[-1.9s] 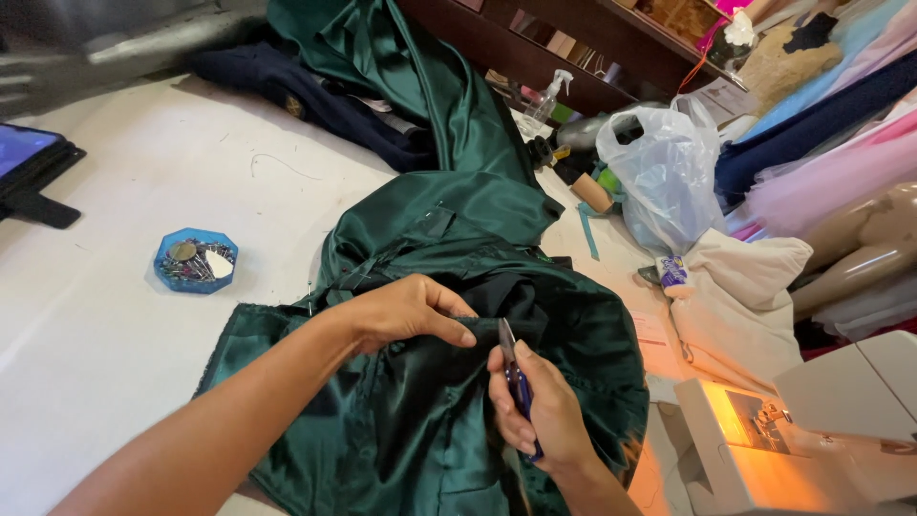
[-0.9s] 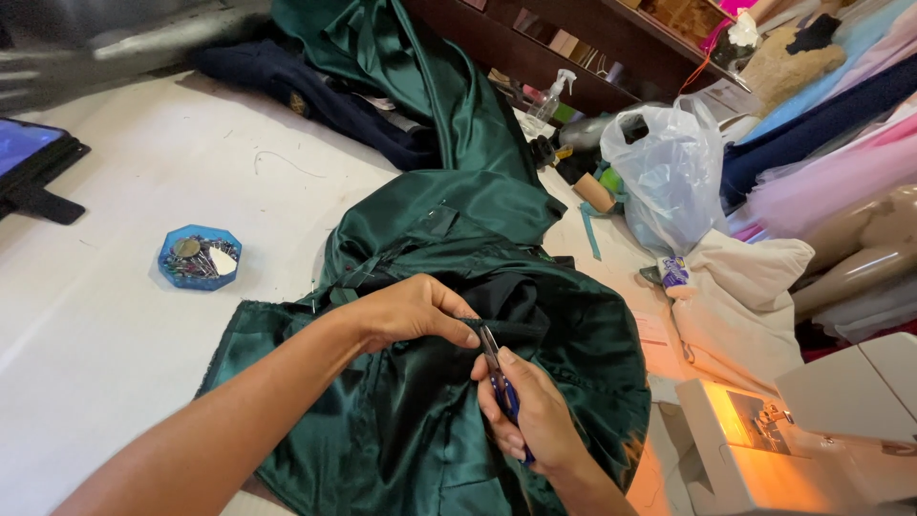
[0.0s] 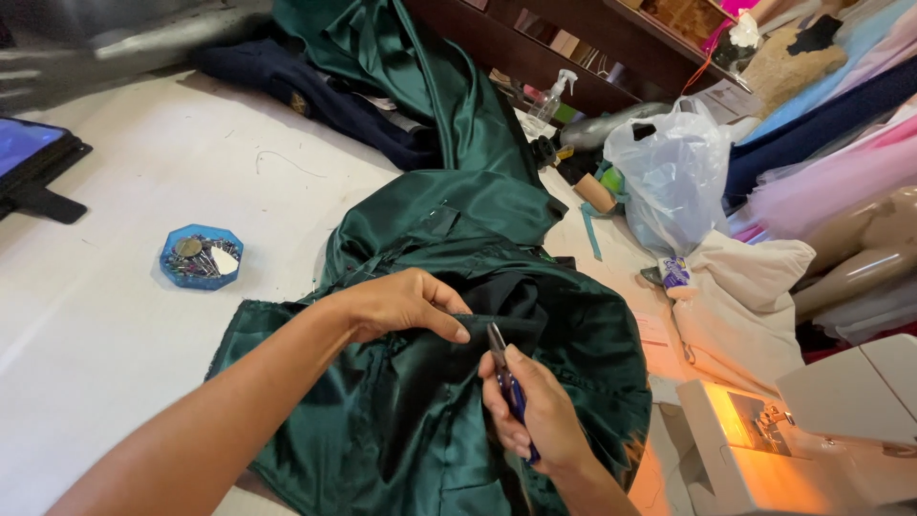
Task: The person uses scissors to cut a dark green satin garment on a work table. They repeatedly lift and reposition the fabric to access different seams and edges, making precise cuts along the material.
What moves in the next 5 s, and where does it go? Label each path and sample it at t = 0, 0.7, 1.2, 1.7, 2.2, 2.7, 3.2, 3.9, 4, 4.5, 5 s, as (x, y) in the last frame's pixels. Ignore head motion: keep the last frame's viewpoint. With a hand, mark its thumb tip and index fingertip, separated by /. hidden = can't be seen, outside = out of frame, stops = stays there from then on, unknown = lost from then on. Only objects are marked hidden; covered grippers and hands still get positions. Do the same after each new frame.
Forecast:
blue-handled thread scissors: (512, 388) (497, 392) (495, 392) (506, 390) (493, 391) (486, 392) (486, 389) (486, 387) (488, 387) (472, 392) (472, 392)
left hand: (465, 340)/(473, 331) (463, 345)/(470, 339) (467, 346)/(474, 342) (452, 337)/(464, 329) (447, 340)/(461, 331) (445, 344)/(456, 337) (450, 340)/(457, 336) (451, 344)/(462, 337) (438, 342)/(448, 333) (432, 342)/(441, 337) (433, 343)/(440, 337)
right hand: (510, 345)/(478, 374) (492, 351)/(465, 379) (494, 350)/(466, 378) (504, 348)/(474, 374) (487, 345)/(457, 380) (478, 348)/(451, 384) (478, 345)/(453, 377) (479, 342)/(457, 370) (483, 343)/(456, 372) (463, 351)/(438, 384) (466, 349)/(439, 383)

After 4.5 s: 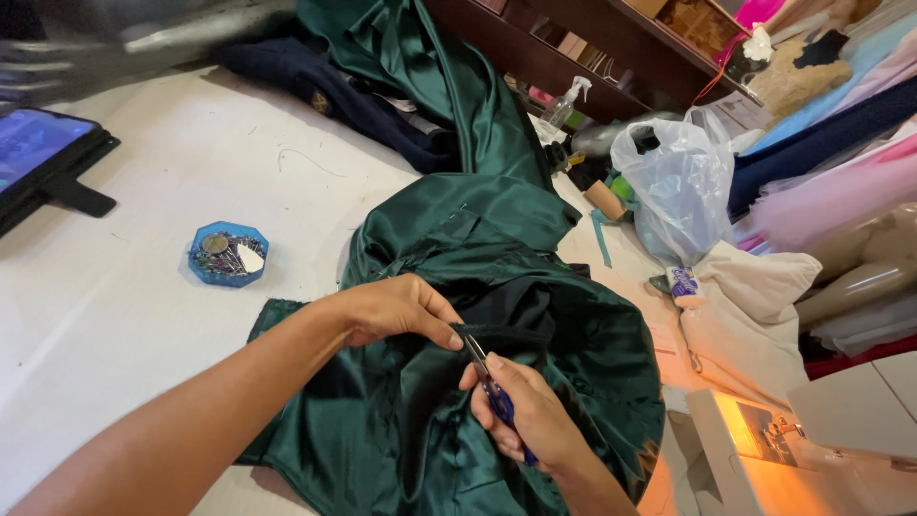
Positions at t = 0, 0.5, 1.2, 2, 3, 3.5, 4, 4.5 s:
blue-handled thread scissors: (496, 396) (496, 395) (497, 395) (498, 394) (497, 393) (488, 504) (631, 452) (568, 394)
dark green satin garment: (476, 274) (476, 273) (476, 273) (476, 274) (474, 276) (485, 281) (498, 287) (501, 282)
left hand: (457, 345)/(465, 340) (459, 346)/(465, 340) (463, 342)/(468, 339) (466, 343)/(470, 340) (470, 354)/(473, 348) (459, 351)/(461, 348) (511, 347)/(505, 343) (512, 344)/(517, 346)
right hand: (488, 355)/(462, 387) (491, 353)/(463, 385) (493, 353)/(464, 383) (492, 351)/(465, 381) (491, 350)/(470, 380) outside/(465, 473) (606, 474)/(591, 434) (555, 354)/(528, 377)

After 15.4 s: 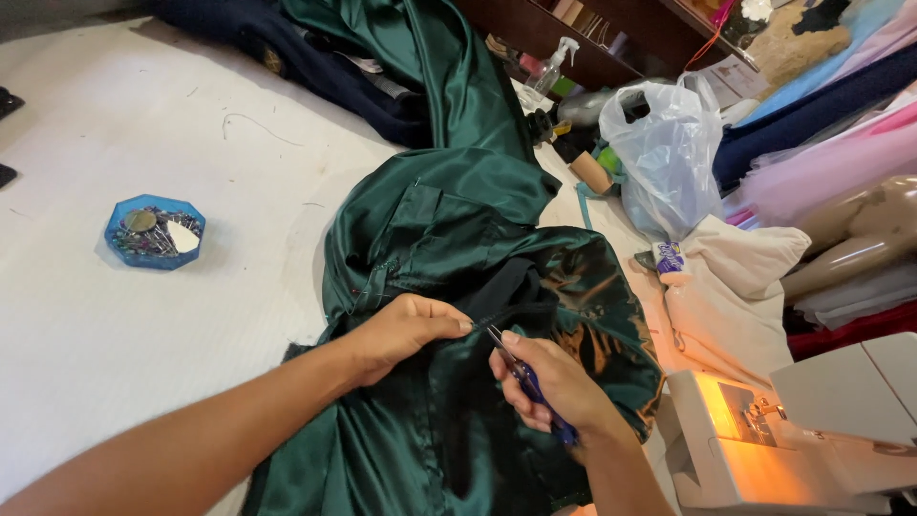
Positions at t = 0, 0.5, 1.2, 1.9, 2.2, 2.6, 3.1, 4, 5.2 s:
blue-handled thread scissors: (529, 383) (515, 393) (513, 391) (509, 388) (506, 387) (504, 387) (513, 392) stops
right hand: (502, 332)/(495, 380) (488, 342)/(479, 390) (488, 340)/(476, 389) (484, 337)/(478, 384) (481, 336)/(477, 381) (477, 335)/(477, 380) (491, 338)/(477, 390) stops

